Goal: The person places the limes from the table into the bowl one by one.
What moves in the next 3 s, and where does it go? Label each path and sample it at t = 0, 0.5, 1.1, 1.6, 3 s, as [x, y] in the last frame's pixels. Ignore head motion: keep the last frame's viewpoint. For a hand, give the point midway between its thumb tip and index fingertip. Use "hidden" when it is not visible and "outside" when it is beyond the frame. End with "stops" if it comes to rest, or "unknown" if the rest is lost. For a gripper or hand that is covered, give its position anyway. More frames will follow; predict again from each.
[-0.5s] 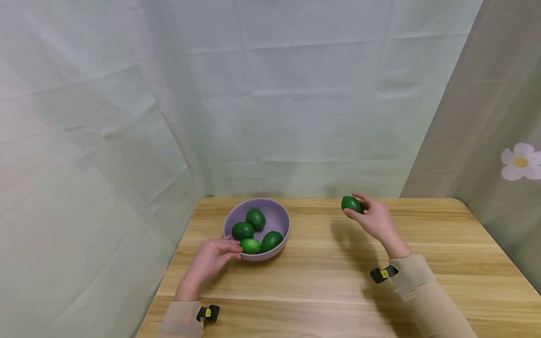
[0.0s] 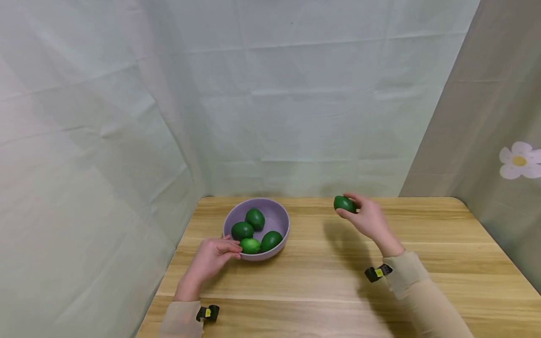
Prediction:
dark green lime: [344, 205] [334, 205] [322, 204] [306, 205] [276, 213]
right hand: [331, 203] [321, 203] [308, 203] [292, 204] [261, 214]

